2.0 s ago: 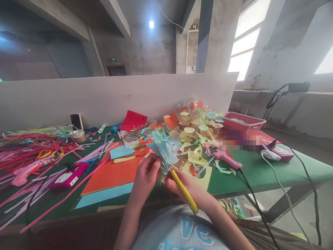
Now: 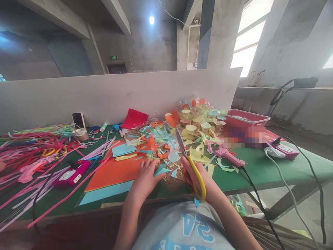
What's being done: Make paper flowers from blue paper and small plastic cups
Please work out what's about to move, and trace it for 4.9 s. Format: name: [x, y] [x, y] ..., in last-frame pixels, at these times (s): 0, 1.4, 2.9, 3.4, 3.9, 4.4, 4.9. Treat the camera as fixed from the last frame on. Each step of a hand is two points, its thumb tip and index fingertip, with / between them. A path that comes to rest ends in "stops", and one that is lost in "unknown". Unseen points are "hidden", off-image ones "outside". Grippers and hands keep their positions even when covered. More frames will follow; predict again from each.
yellow-handled scissors: [191, 165] [193, 147] [192, 154] stops
folded light blue paper: [161, 170] [151, 154] [155, 155] [175, 167] [175, 172] [174, 168] [172, 164]
left hand: [163, 171]/[161, 166] [150, 152]/[149, 157] [153, 153]/[153, 157] [177, 167]/[175, 171] [177, 175]/[175, 181] [175, 176]/[171, 179] [171, 171]/[168, 177]
right hand: [180, 157]/[186, 175] [192, 149]/[195, 151] [222, 163]/[229, 185] [180, 168]/[178, 170] [176, 165]/[180, 175] [177, 164]/[178, 171] [170, 170]/[174, 182]

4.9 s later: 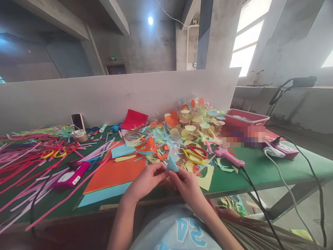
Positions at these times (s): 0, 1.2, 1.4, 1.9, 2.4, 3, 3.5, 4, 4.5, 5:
folded light blue paper: [172, 165] [167, 170] [166, 170] [166, 172] [165, 173] [168, 169] [167, 168] [166, 166] [166, 165] [164, 172]
left hand: [170, 172]/[167, 178] [171, 168]/[171, 163] [172, 170]/[171, 173] [170, 165]/[170, 171] [149, 156]/[151, 160] [168, 171]/[165, 175] [167, 169]/[164, 172] [168, 167]/[162, 172] [166, 166]/[159, 172] [162, 162]/[160, 170]
right hand: [169, 171]/[174, 183] [171, 173]/[175, 193] [170, 175]/[175, 192] [170, 171]/[174, 191] [170, 173]/[174, 191] [172, 169]/[174, 184] [171, 172]/[171, 176] [170, 172]/[169, 164] [168, 175]/[168, 178] [172, 177]/[166, 178]

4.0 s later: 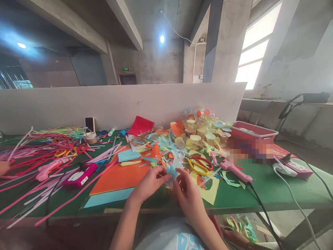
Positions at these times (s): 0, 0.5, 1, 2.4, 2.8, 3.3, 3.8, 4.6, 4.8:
folded light blue paper: [171, 173] [171, 172] [169, 179] [168, 180] [172, 183] [176, 179] [176, 177] [170, 174] [170, 179]
left hand: [173, 175]/[167, 179] [172, 173]/[165, 179] [168, 169]/[165, 177] [170, 169]/[162, 175] [173, 173]/[169, 177] [173, 181]/[175, 175] [172, 183]/[174, 172] [174, 179]/[176, 169] [172, 176]/[172, 174]
right hand: [175, 180]/[174, 172] [173, 183]/[173, 186] [177, 185]/[171, 186] [172, 184]/[175, 192] [167, 192]/[173, 184] [173, 184]/[176, 181] [184, 176]/[179, 181] [176, 183]/[174, 180] [181, 178]/[177, 180]

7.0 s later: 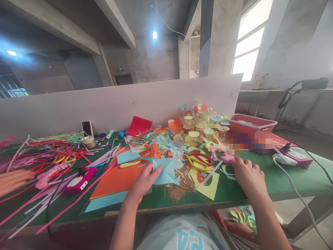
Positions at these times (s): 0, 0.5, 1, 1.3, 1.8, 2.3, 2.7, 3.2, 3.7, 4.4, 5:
folded light blue paper: [164, 171] [153, 161] [149, 161] [149, 161] stops
pink hot glue gun: [230, 160] [241, 145] [218, 136] [205, 141] [208, 141] [207, 145] [207, 145] [206, 145] [206, 146] [208, 142] [197, 138]
left hand: [164, 166]/[161, 171] [150, 158]/[151, 158] [147, 158]/[147, 159] stops
right hand: [235, 164]/[236, 161] [236, 149]/[235, 148] [215, 138]/[212, 146] [203, 144]/[202, 152] [206, 144]/[208, 159] [204, 149]/[212, 162] [203, 150]/[213, 162] [203, 150]/[213, 163] [202, 150]/[212, 163] [204, 146]/[208, 159] [194, 140]/[203, 151]

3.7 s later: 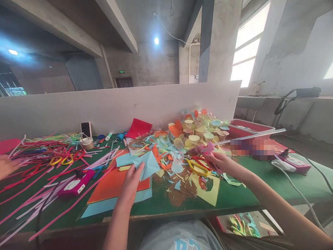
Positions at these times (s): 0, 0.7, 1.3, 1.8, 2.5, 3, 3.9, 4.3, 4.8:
pink hot glue gun: [208, 150] [209, 146] [198, 142] [196, 143] [196, 143] [196, 143] [195, 143] [194, 137] [190, 139]
right hand: [203, 154]/[213, 168] [206, 150]/[209, 163] [195, 144]/[204, 155] [192, 146]/[204, 154] [193, 146]/[204, 154] [193, 146]/[204, 154] [192, 147]/[204, 155] [192, 141]/[197, 151] [188, 143]/[197, 152]

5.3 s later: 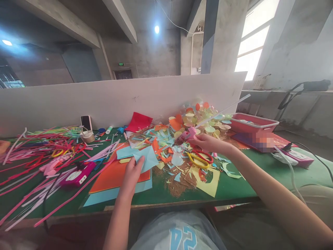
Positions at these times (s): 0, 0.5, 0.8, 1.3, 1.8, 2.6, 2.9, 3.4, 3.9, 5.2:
pink hot glue gun: [189, 135] [189, 136] [189, 135] [189, 136] [192, 134] [202, 137] [200, 138] [199, 139] [199, 138] [214, 136]
right hand: [188, 141]/[199, 146] [188, 141]/[199, 147] [187, 142]/[199, 147] [188, 142]/[200, 147] [190, 141]/[199, 149] [200, 142]/[213, 151] [198, 143]/[212, 151] [196, 144]/[210, 152] [197, 144]/[210, 153] [209, 141]/[217, 151]

